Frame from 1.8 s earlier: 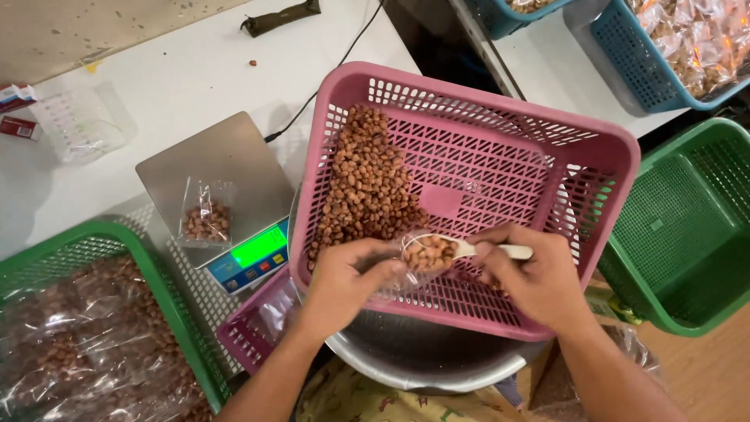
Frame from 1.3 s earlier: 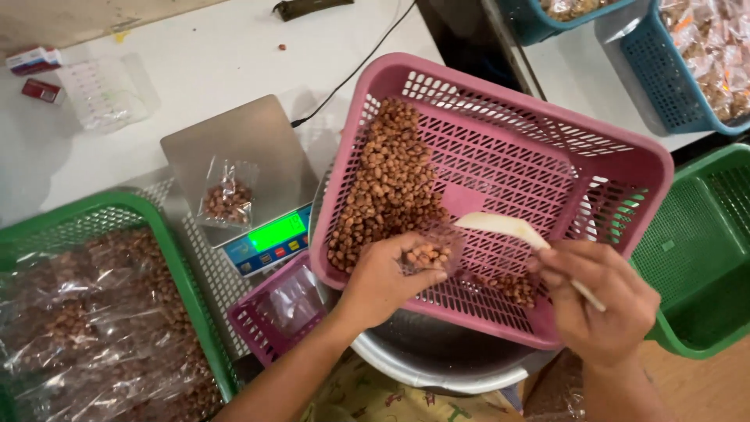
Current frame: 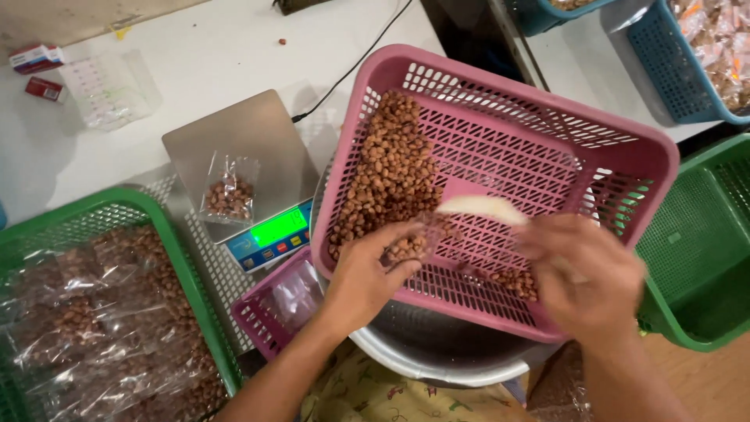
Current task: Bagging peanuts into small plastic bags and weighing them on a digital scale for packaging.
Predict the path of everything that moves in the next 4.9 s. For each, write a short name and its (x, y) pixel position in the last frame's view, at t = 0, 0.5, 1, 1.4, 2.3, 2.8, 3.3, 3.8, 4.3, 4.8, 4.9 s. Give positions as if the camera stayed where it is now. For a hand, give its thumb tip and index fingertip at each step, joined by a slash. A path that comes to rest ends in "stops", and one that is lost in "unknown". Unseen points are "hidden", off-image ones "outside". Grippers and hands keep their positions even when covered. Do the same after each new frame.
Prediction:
white plastic spoon: (506, 212) (513, 224) (491, 244) (484, 247) (480, 240) (461, 256) (418, 228) (485, 242) (480, 248) (497, 232) (521, 221)
small clear bag of peanuts: (230, 192) (230, 192) (221, 182) (46, 255) hidden hidden hidden hidden hidden hidden hidden
small clear bag of peanuts: (410, 244) (396, 246) (221, 163) (218, 200) stops
small clear bag of peanuts: hidden hidden hidden hidden (302, 283) (302, 248) (339, 224) (397, 255) (442, 256) (435, 244) (434, 240)
left hand: (420, 270)/(422, 224) (402, 250)/(408, 223) (230, 155)/(213, 153) (46, 248)/(39, 253) (293, 305)/(290, 301) (302, 250)/(281, 274) (330, 254)/(311, 227) (381, 245)/(381, 239) (436, 270)/(431, 247) (452, 269)/(449, 236) (449, 270)/(443, 246)
right hand: (541, 243)/(521, 251) (542, 241)/(539, 237) (516, 255)/(513, 245) (509, 250)/(503, 242) (504, 251)/(499, 243) (463, 255)/(474, 250) (431, 222)/(424, 218) (511, 236)/(498, 235) (498, 257)/(490, 251) (529, 256)/(517, 257) (554, 252)/(548, 252)

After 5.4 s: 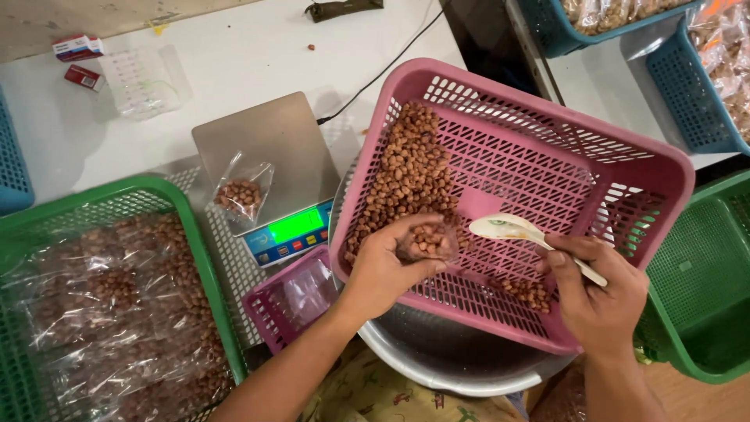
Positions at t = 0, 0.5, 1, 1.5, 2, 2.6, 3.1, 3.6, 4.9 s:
white plastic spoon: (530, 233) (525, 237) (515, 245) (454, 258) (462, 255) (461, 248) (531, 225) (537, 226) (472, 280)
small clear bag of peanuts: (241, 192) (241, 192) (247, 190) (306, 212) (376, 241) (383, 245) (425, 260) (425, 249) (424, 253)
small clear bag of peanuts: (428, 241) (383, 249) (243, 160) (247, 189) stops
left hand: (443, 266)/(442, 224) (374, 233)/(390, 242) (253, 157)/(247, 148) (320, 230)/(257, 155) (384, 266)/(366, 201) (399, 270)/(383, 208) (436, 285)/(437, 229) (436, 269)/(439, 241) (440, 274)/(425, 209)
right hand: (555, 247)/(552, 240) (553, 247)/(548, 240) (539, 255)/(535, 246) (466, 263)/(465, 254) (473, 257)/(469, 253) (476, 253)/(473, 249) (555, 235)/(547, 230) (566, 248)/(559, 246) (484, 295)/(469, 268)

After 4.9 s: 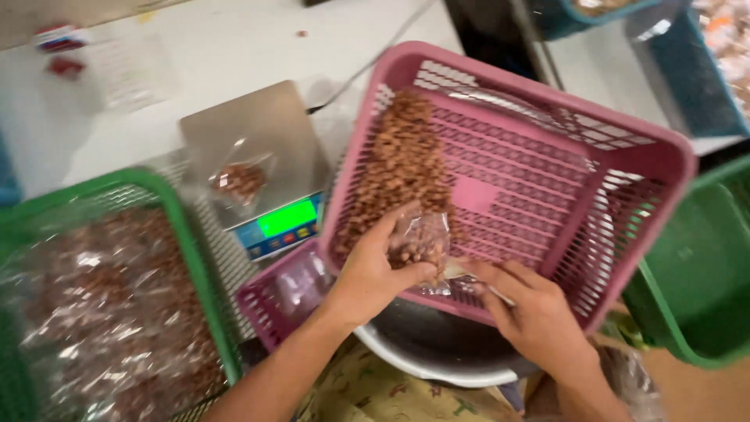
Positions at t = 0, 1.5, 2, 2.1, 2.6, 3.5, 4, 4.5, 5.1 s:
white plastic spoon: (469, 273) (488, 258) (483, 258) (480, 256) hidden hidden hidden (475, 267) (486, 265)
small clear bag of peanuts: (420, 246) (364, 255) (241, 184) (241, 184) (241, 184) (241, 184) (241, 184) (241, 184) (204, 134)
small clear bag of peanuts: (240, 177) (240, 177) (215, 142) (208, 132) (430, 267) (438, 268) (449, 273) (410, 283) (230, 182)
left hand: (435, 268)/(420, 201) (365, 246)/(376, 253) (235, 147)/(220, 122) (238, 160)/(203, 128) (443, 277)/(446, 225) (445, 271)/(456, 234) (448, 266)/(465, 249) (408, 254)/(415, 265) (228, 142)/(208, 120)
right hand: (482, 288)/(465, 261) (502, 272)/(507, 238) (501, 266)/(499, 243) (497, 264)/(494, 244) (485, 299)/(461, 277) (478, 290)/(459, 274) (475, 289)/(459, 257) (492, 279)/(494, 239) (506, 264)/(499, 240)

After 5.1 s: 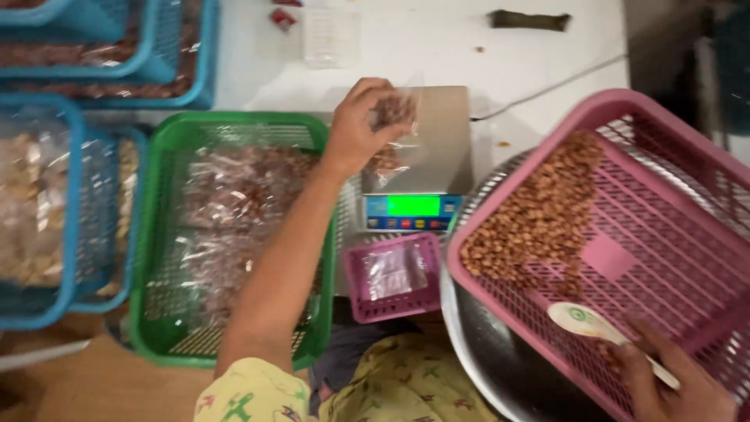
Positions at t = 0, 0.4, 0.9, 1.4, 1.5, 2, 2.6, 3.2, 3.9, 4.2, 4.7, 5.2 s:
white plastic spoon: (605, 332) (591, 317) (606, 319) (640, 332) (648, 348) (616, 319) (591, 158) (583, 160) (617, 274) (602, 280) (579, 289) (613, 314)
small clear bag of peanuts: (394, 111) (183, 178) (236, 189) hidden hidden hidden hidden hidden hidden hidden hidden hidden
small clear bag of peanuts: hidden hidden hidden (397, 274) (395, 266) (468, 215) (502, 256) (512, 257) (504, 253) (492, 248) (505, 254) (552, 277)
left hand: (407, 125)/(399, 101) (186, 195)/(205, 180) (267, 204)/(243, 184) (394, 280)/(388, 284) (397, 270)/(394, 265) (466, 226)/(449, 211) (476, 248)/(488, 242) (479, 247)/(494, 242) (479, 246)/(493, 241) (482, 248)/(493, 243) (486, 250)/(497, 245) (535, 265)/(536, 267)
right hand: (631, 340)/(630, 314) (609, 329)/(616, 300) (633, 326)/(636, 306) (663, 350)/(660, 333) (670, 362)/(670, 350) (624, 323)/(628, 325) (592, 189)/(593, 173) (589, 199)/(588, 191) (633, 303)/(630, 294) (641, 357)/(653, 364) (571, 289)/(562, 283) (640, 318)/(623, 311)

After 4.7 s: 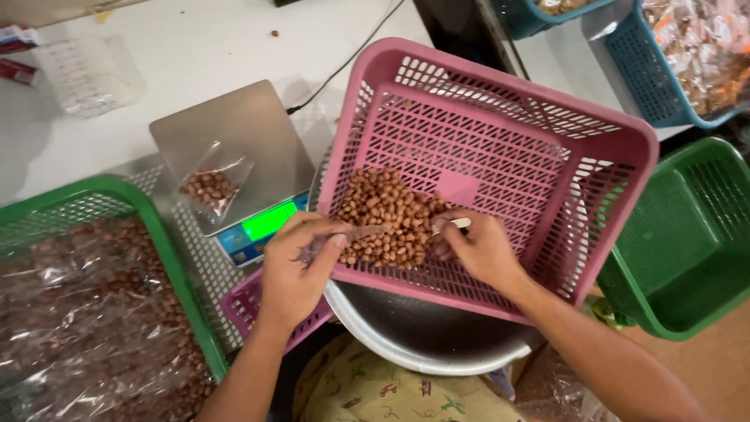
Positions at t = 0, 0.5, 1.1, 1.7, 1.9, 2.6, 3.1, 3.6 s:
white plastic spoon: (448, 225) (477, 236) (513, 239) (499, 228) (504, 235) (479, 211) (486, 219) (485, 230)
small clear bag of peanuts: (212, 185) (212, 185) (212, 185) (212, 185) (212, 185) (212, 185) (221, 171) (106, 184)
small clear bag of peanuts: (357, 233) (408, 233) (416, 238) (456, 243) (450, 249) (389, 241) (212, 151) (203, 179)
left hand: (342, 236)/(349, 226) (393, 228)/(395, 229) (405, 233)/(399, 229) (461, 268)/(458, 237) (462, 268)/(456, 242) (410, 263)/(403, 227) (229, 140)/(231, 166) (76, 170)/(78, 166)
right hand: (441, 229)/(435, 226) (496, 229)/(484, 228) (535, 229)/(521, 229) (518, 249)/(508, 242) (530, 235)/(521, 230) (499, 223)/(490, 210) (509, 227)/(504, 213) (505, 232)/(499, 222)

